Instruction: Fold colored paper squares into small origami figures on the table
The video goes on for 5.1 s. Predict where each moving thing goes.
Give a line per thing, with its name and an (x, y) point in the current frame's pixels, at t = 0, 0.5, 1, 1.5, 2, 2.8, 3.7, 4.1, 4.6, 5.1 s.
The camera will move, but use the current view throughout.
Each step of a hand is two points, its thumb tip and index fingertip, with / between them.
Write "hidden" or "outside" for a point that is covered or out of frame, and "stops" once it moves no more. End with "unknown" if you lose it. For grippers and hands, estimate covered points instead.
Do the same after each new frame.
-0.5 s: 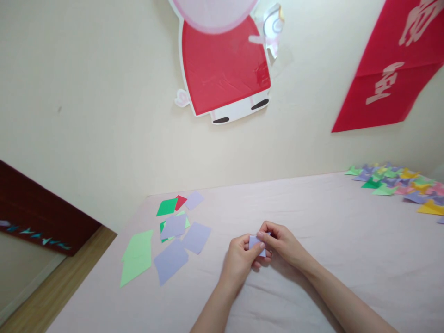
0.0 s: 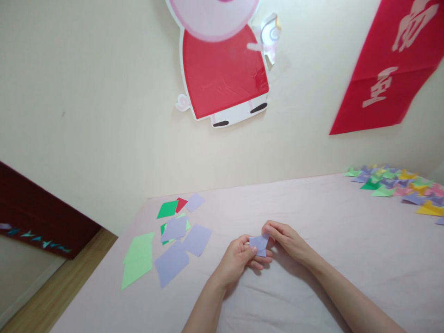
folded lavender origami paper: (259, 245) (257, 243) (256, 246) (261, 255) (261, 256) (257, 254) (262, 254) (259, 253) stops
left hand: (264, 245)/(261, 245) (261, 245)/(253, 244) (254, 256)/(254, 243) (262, 269)/(265, 250) (256, 259)/(263, 251) (251, 261)/(265, 254) (255, 248)/(260, 251) (255, 244)/(259, 250) (252, 243)/(259, 247) (252, 239)/(256, 247)
right hand: (261, 230)/(268, 242) (274, 218)/(279, 231) (264, 234)/(262, 233) (275, 252)/(262, 252) (268, 259)/(261, 256) (263, 255)/(260, 261) (266, 246)/(262, 251) (262, 245)/(263, 249) (260, 243)/(260, 247) (257, 242)/(260, 247)

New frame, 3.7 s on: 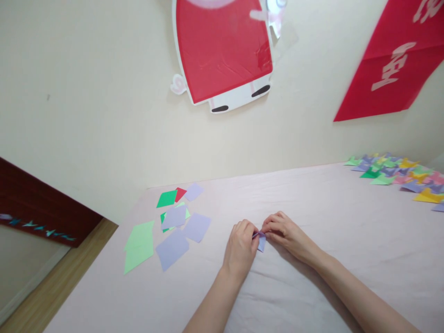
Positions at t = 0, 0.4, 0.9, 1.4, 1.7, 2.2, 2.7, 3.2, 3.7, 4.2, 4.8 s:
left hand: (254, 235)/(259, 238) (254, 231)/(257, 236) (251, 230)/(257, 234) (251, 226)/(255, 234) (255, 231)/(257, 232) (253, 226)/(257, 233) (252, 225)/(256, 232) (252, 226)/(257, 232) (252, 226)/(257, 232) (256, 227)/(257, 231) (254, 224)/(256, 230)
right hand: (264, 233)/(260, 238) (260, 232)/(261, 235) (258, 230)/(258, 234) stops

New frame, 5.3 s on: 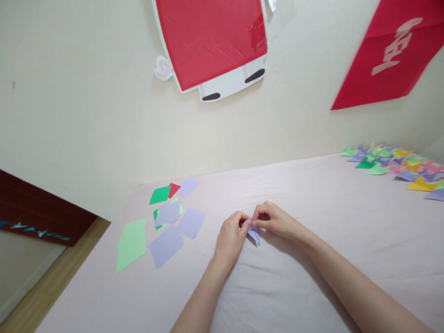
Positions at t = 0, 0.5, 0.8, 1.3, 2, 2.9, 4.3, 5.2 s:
folded lavender origami paper: (253, 234) (254, 232) (254, 232) (253, 222) (248, 213) (248, 216) stops
left hand: (249, 221)/(251, 226) (249, 220)/(251, 225) (249, 220)/(251, 224) (248, 214)/(241, 209) (251, 214)/(254, 213) unknown
right hand: (251, 222)/(255, 227) (253, 222)/(256, 227) (253, 222)/(256, 227) (251, 215)/(258, 221) (252, 214)/(248, 213) (251, 216)/(245, 211) (252, 211)/(249, 211) (252, 208)/(254, 215)

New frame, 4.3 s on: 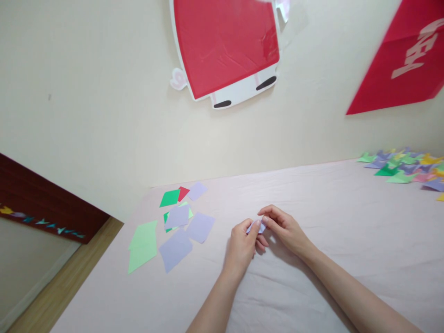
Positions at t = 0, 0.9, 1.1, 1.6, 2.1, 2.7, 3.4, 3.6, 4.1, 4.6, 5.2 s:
left hand: (259, 220)/(262, 233) (259, 221)/(262, 234) (261, 221)/(263, 233) (267, 230)/(266, 235) (259, 245)/(260, 225) (254, 225)/(249, 231) (260, 231)/(255, 220) (260, 232)/(252, 219) (256, 228)/(253, 220) stops
right hand: (263, 218)/(260, 218) (263, 215)/(265, 222) (261, 218)/(268, 230) (261, 220)/(271, 232) (264, 215)/(273, 226) (267, 216)/(263, 215) (261, 224)/(256, 220) (261, 224)/(258, 227) (262, 223)/(259, 226) (260, 223)/(258, 220) (261, 222)/(259, 226)

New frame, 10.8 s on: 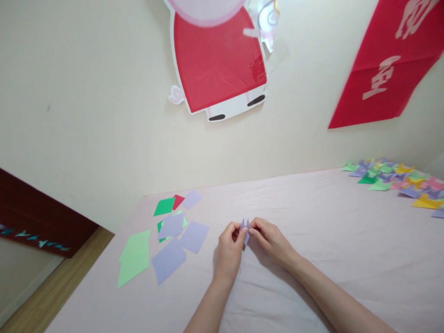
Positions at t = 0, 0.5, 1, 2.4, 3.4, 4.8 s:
folded lavender origami paper: (246, 230) (247, 230) (248, 231) (250, 232) (249, 233) (254, 239)
left hand: (246, 228)/(246, 233) (247, 230)/(247, 233) (245, 229)/(246, 233) (246, 231)/(247, 237) (251, 231)/(251, 240) (252, 233)/(254, 240)

